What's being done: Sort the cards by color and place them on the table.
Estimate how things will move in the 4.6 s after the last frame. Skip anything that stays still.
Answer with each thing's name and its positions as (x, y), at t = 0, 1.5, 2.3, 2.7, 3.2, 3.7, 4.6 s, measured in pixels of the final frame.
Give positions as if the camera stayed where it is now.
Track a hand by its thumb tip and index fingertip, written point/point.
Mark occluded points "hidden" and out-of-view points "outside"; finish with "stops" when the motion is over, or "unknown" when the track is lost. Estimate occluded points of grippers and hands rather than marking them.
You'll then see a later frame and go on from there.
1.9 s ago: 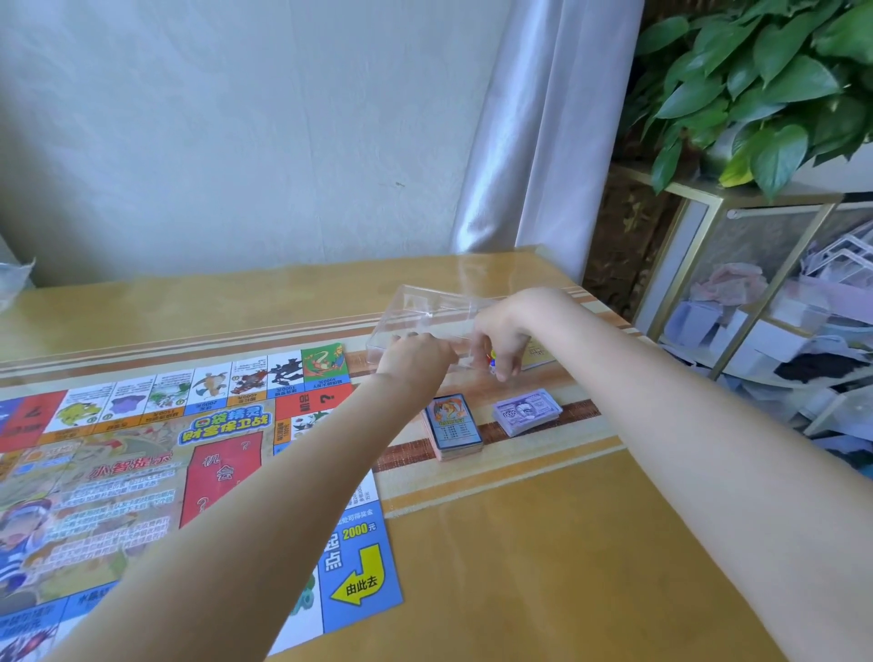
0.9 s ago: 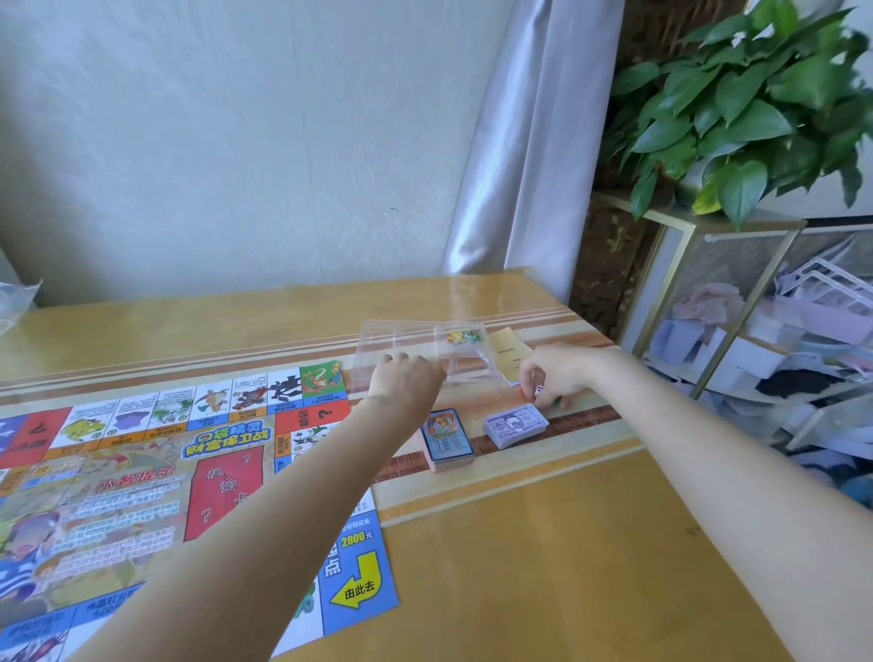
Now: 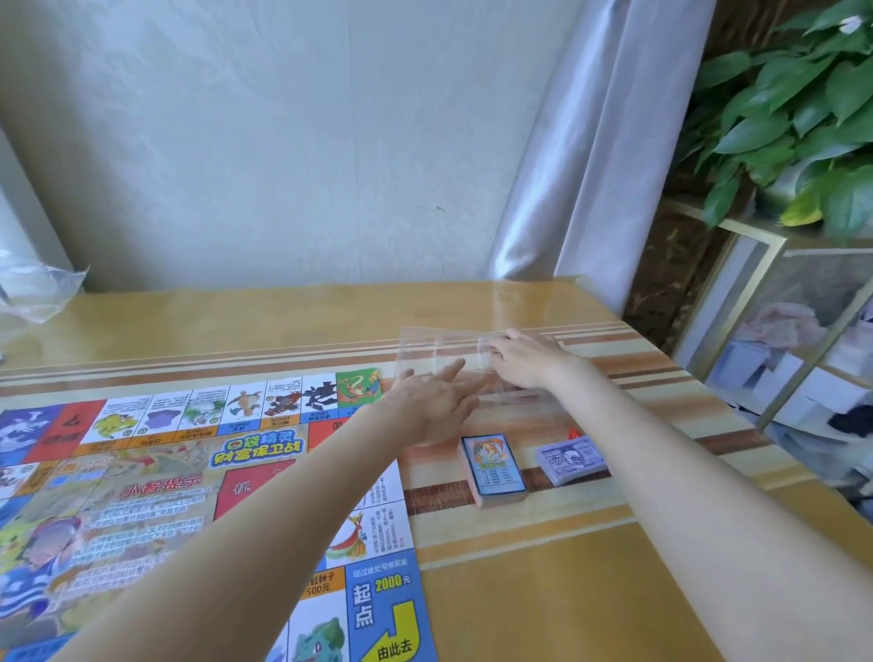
bunch of small colorful tokens: hidden (522, 335) (502, 350) (487, 358) (516, 341) stops
left hand: (475, 394)/(488, 371) (478, 395)/(481, 388) (480, 396)/(480, 388) (479, 397)/(483, 385) (471, 332)/(463, 349) (493, 367)/(468, 367) (484, 372)/(484, 370)
right hand: (494, 349)/(480, 339) (534, 333)/(536, 336) (515, 351)/(506, 364) (499, 352)/(495, 355) (510, 348)/(515, 358) (506, 349)/(510, 359) (507, 348)/(519, 358)

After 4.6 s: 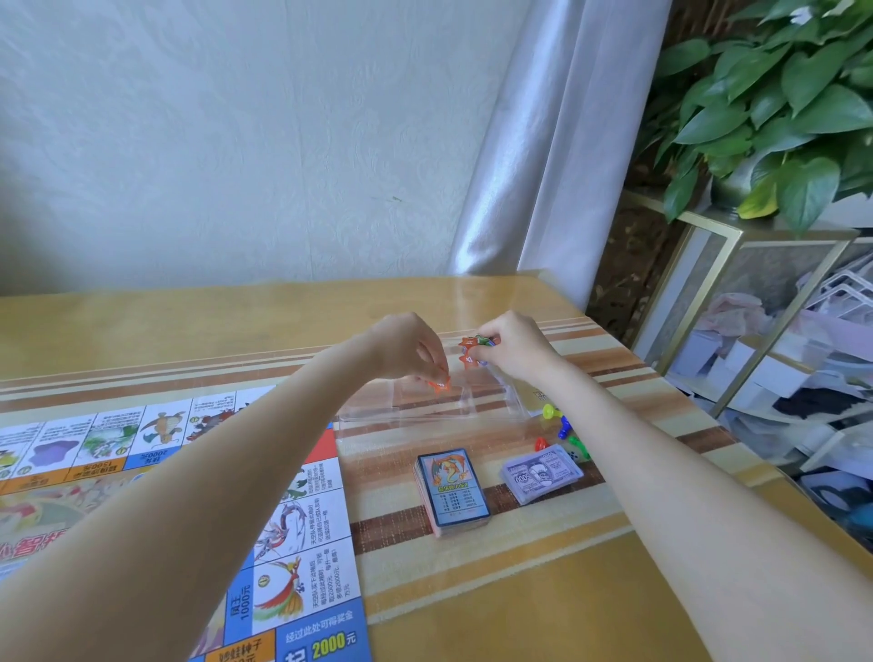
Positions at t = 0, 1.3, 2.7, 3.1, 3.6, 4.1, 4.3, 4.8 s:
bunch of small colorful tokens: (475, 348) (661, 496) (647, 497) stops
deck of mixed-color cards: (452, 489) (452, 489) (452, 489) (452, 493) (428, 436) (337, 476) (316, 478) (343, 487)
small stack of blue cards: hidden hidden hidden hidden hidden (422, 453) (420, 461) (442, 471)
left hand: (444, 378)/(444, 376) (648, 513)/(642, 492) (464, 530)/(442, 431) (471, 527)/(428, 441) (427, 437)/(381, 400) (362, 462)/(395, 457) (362, 476)/(372, 464) (389, 494)/(389, 476)
right hand: (469, 351)/(482, 361) (660, 491)/(648, 501) (482, 443)/(478, 455) (452, 466)/(451, 472) (410, 439)/(436, 404) (404, 445)/(416, 445) (403, 451)/(409, 455) (427, 465)/(430, 460)

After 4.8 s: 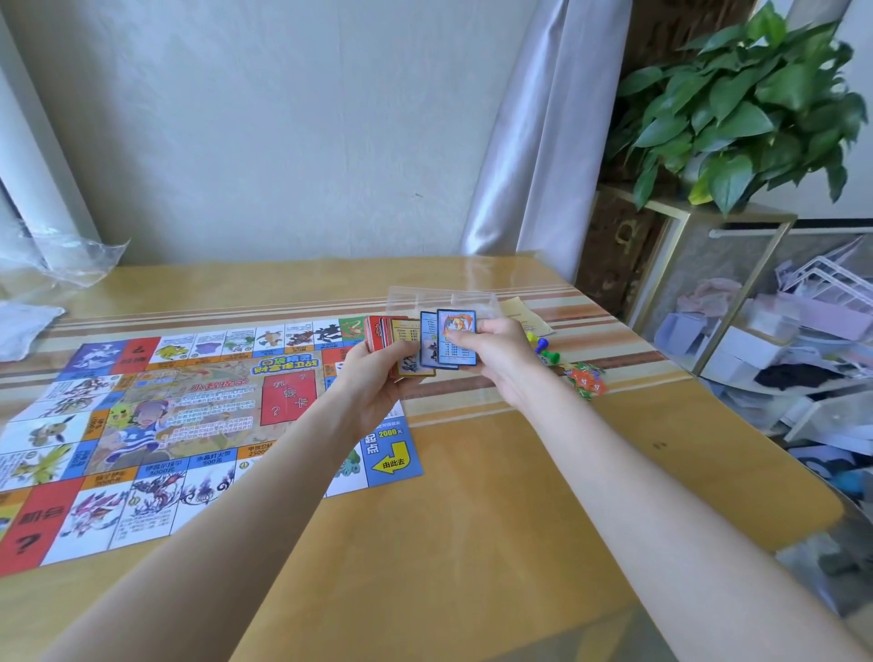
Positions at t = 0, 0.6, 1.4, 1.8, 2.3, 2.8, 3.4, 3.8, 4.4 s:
deck of mixed-color cards: (396, 343) (397, 372) (399, 365) (389, 363) (386, 355) (379, 351) (397, 373) (394, 360) (369, 350)
small stack of blue cards: (452, 338) (462, 412) stops
yellow cards: hidden hidden (452, 363) (471, 358) (435, 369) stops
left hand: (421, 347)/(421, 338) (395, 371)/(410, 364) (403, 367)/(406, 359) (392, 365)/(393, 360) (389, 357)/(389, 352) (404, 352)/(401, 351) (407, 376)/(400, 370) (404, 354)/(412, 355) (393, 348)/(395, 346)
right hand: (443, 337)/(445, 334) (451, 411)/(469, 384) (449, 359)/(453, 352) (465, 349)/(470, 342) (438, 362)/(448, 338) (413, 344)/(421, 348) (464, 417)/(487, 392) (433, 349)/(443, 344) (396, 334)/(408, 344)

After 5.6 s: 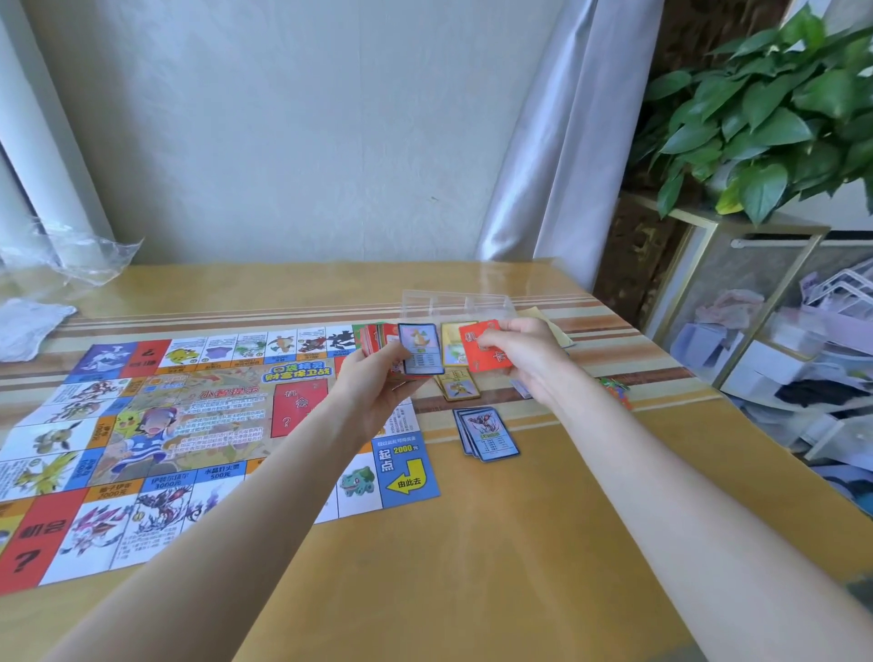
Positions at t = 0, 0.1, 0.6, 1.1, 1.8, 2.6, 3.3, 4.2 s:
deck of mixed-color cards: (406, 348) (396, 358) (396, 364) (400, 362) (441, 413) (407, 367) (427, 408) (432, 417)
small stack of red cards: (484, 345) (485, 356) (466, 347) (474, 346) (496, 415) (462, 367) (512, 416) (520, 481)
left hand: (411, 354)/(411, 350) (398, 360)/(397, 357) (399, 368)/(394, 361) (412, 358)/(421, 360) (453, 410)/(453, 409) (428, 362)/(446, 366) (430, 413)/(429, 409) (442, 419)/(435, 410)
right hand: (475, 342)/(473, 333) (478, 351)/(479, 342) (465, 340)/(465, 331) (464, 343)/(468, 334) (498, 410)/(504, 407) (458, 361)/(457, 353) (506, 408)/(503, 400) (508, 473)/(502, 447)

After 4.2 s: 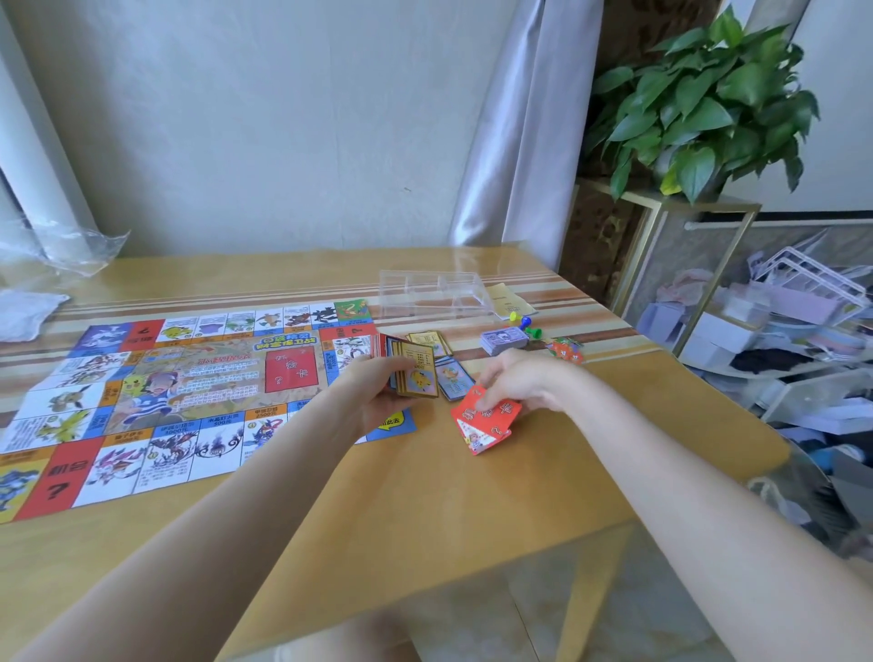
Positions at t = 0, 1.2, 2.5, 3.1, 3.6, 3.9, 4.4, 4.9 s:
deck of mixed-color cards: (408, 367) (389, 346) (377, 336) (385, 345) (398, 346) (368, 340) (391, 326) (381, 320)
left hand: (416, 367)/(410, 363) (416, 352)/(408, 343) (379, 331)/(389, 326) (397, 348)/(389, 346) (415, 339)/(424, 340) (374, 338)/(382, 338) (398, 323)/(394, 323) (388, 318)/(383, 316)
right hand: (474, 411)/(470, 392) (433, 350)/(431, 347) (432, 309)/(436, 314) (453, 362)/(460, 362) (422, 336)/(429, 340) (467, 298)/(459, 296) (441, 320)/(446, 328) (443, 316)/(434, 326)

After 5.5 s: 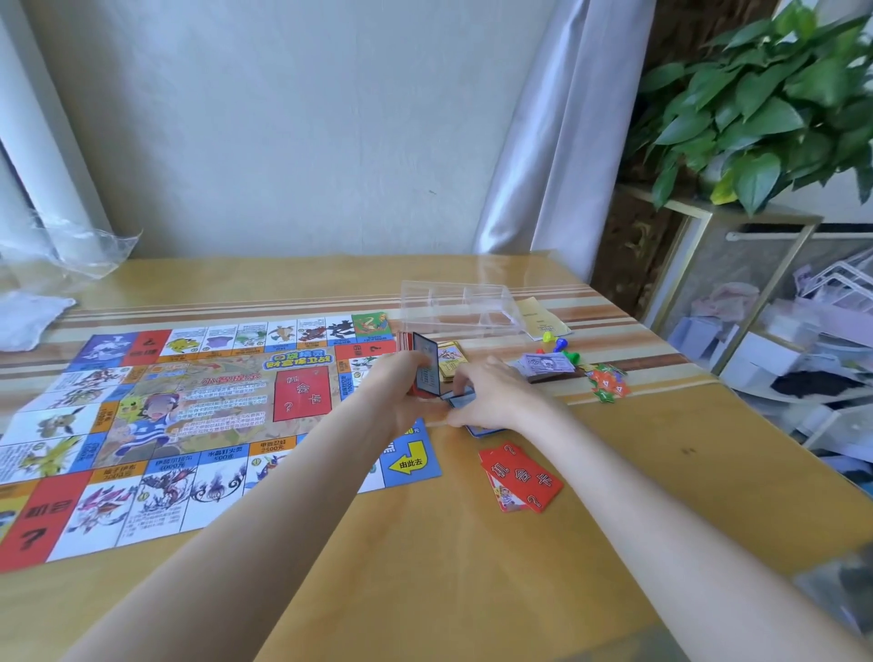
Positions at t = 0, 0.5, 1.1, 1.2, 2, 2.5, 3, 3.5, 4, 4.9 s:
deck of mixed-color cards: (421, 363) (417, 362) (402, 337) (402, 336) (402, 347) (402, 362) (405, 384) (431, 398) (423, 415) (406, 403)
left hand: (430, 366)/(430, 360) (428, 363)/(424, 356) (409, 337)/(404, 332) (410, 336)/(404, 333) (422, 341)/(425, 344) (428, 364)/(432, 356) (422, 378)/(424, 376) (448, 392)/(441, 391) (443, 411)/(453, 413) (441, 409)/(442, 386)
right hand: (447, 418)/(453, 390) (436, 416)/(457, 387) (424, 364)/(433, 329) (425, 366)/(431, 335) (418, 319)/(437, 326) (465, 358)/(462, 347) (486, 389)/(483, 379) (472, 402)/(487, 382) (486, 482)/(511, 444) (461, 393)/(466, 383)

